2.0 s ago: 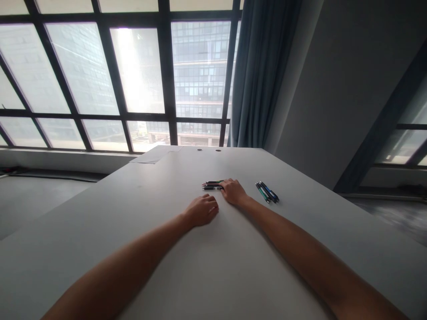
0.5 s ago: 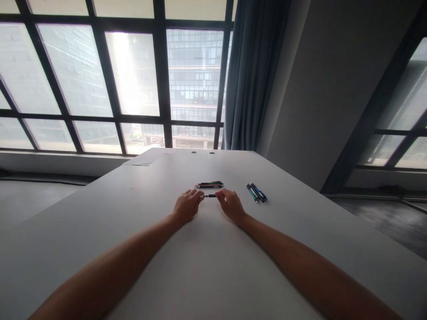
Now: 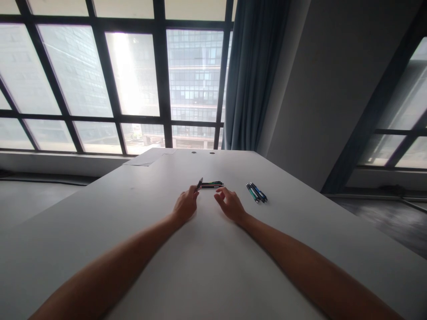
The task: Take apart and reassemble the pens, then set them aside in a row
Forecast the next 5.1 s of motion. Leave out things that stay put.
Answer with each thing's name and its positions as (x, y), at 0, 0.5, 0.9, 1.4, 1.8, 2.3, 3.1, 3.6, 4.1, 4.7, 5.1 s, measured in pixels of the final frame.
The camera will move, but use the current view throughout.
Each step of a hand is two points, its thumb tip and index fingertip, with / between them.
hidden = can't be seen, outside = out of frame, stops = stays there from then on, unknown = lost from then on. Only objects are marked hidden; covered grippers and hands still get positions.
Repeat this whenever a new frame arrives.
black pen barrel: (198, 187) (205, 199) stops
left hand: (197, 193)/(200, 190) (200, 198)/(201, 198) (207, 203)/(209, 200) (205, 203)/(205, 204) (203, 201)/(204, 202) stops
right hand: (214, 194)/(216, 193) (212, 198)/(214, 202) (212, 196)/(215, 208) (210, 200)/(213, 208) (209, 200)/(211, 200) stops

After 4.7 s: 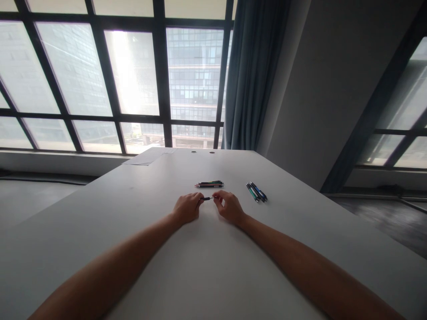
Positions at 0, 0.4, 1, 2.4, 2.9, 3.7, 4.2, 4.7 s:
black pen barrel: (205, 199) (204, 199) (204, 200) (204, 199) (204, 199) (187, 203) (173, 204) (176, 202)
small pen tip cone: (215, 197) (215, 198) (215, 198) (229, 191) stops
right hand: (215, 200)/(212, 198) (217, 201)/(213, 200) (217, 199)/(212, 195) (232, 192)/(229, 190) (213, 201)/(210, 199) (214, 202)/(213, 203) (212, 202)/(212, 203) (211, 203)/(210, 204)

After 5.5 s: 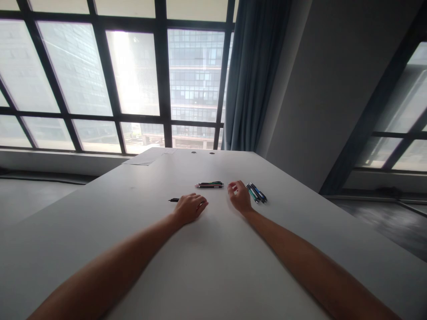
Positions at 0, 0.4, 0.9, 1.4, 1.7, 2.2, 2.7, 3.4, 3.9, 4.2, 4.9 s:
thin ink refill: hidden hidden hidden hidden hidden (209, 198) (217, 190) (213, 196) (212, 197) (215, 197) (219, 197)
left hand: (207, 203)/(206, 205) (208, 203)/(205, 205) (206, 203)/(205, 204) (207, 203)/(207, 203) (208, 204)/(204, 205) (205, 200)/(203, 202) (202, 198)/(198, 202) (201, 198)/(201, 200) (200, 197)/(200, 199) (200, 198)/(199, 192) (199, 199)/(202, 194)
right hand: (229, 187)/(229, 188) (225, 195)/(225, 195) (225, 194)/(225, 193) (209, 201)/(211, 203) (211, 202)/(209, 204) (216, 198)/(214, 198) (224, 192)/(223, 192) (219, 196)/(218, 197) (217, 197)/(218, 199) (220, 198)/(221, 199) (225, 199)/(225, 201)

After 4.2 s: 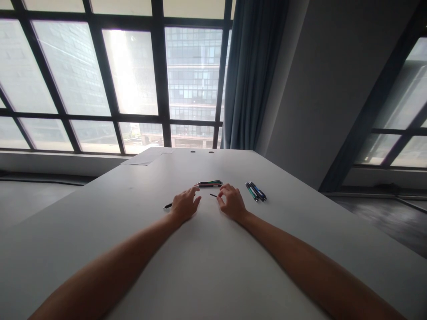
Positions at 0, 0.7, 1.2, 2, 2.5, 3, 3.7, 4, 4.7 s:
black pen barrel: (169, 206) (172, 202) (177, 199) (212, 191) (210, 198) (208, 197) (207, 183) (208, 184) (205, 199)
left hand: (199, 197)/(198, 191) (198, 198)/(201, 193) (197, 200)/(207, 184) (203, 199)/(203, 192) (205, 202)/(209, 194) (204, 198)/(206, 189) (199, 194)/(198, 191) (199, 194)/(198, 193) (201, 199)/(204, 198)
right hand: (219, 197)/(220, 198) (224, 198)/(225, 200) (216, 197)/(216, 194) (220, 189)/(219, 188) (220, 189)/(219, 188) (212, 197)/(213, 197) (221, 187)/(226, 178) (218, 190)/(220, 180) (211, 203)/(208, 200)

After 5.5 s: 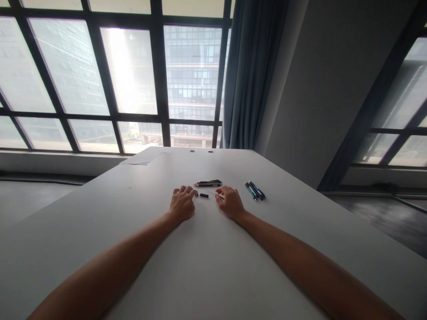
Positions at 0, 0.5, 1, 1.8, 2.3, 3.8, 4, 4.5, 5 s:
left hand: (190, 201)/(198, 193) (195, 200)/(200, 191) (199, 200)/(201, 194) (199, 196)/(198, 193) (194, 195)/(195, 195) (198, 200)/(202, 198) stops
right hand: (218, 195)/(216, 193) (226, 190)/(224, 190) (221, 197)/(222, 199) (225, 190)/(222, 191) (225, 190)/(222, 191) (220, 194)/(218, 193) (222, 195)/(221, 192) (222, 195)/(221, 196) (216, 199)/(212, 200)

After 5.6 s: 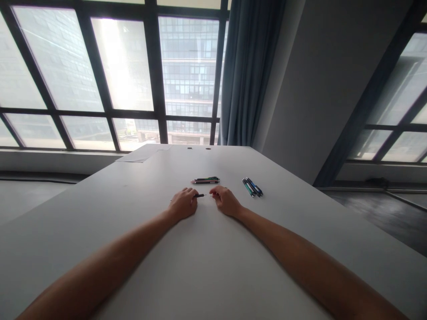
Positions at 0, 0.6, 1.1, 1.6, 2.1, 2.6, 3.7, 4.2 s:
small pen tip cone: hidden (225, 188) (225, 188) (225, 188) (225, 187) (212, 193) hidden hidden
right hand: (214, 195)/(209, 195) (211, 195)/(207, 196) (210, 196)/(208, 196) (207, 197)/(207, 193) (227, 188)/(225, 185) (214, 192)/(211, 191) (208, 195)/(207, 197) (207, 197)/(207, 197)

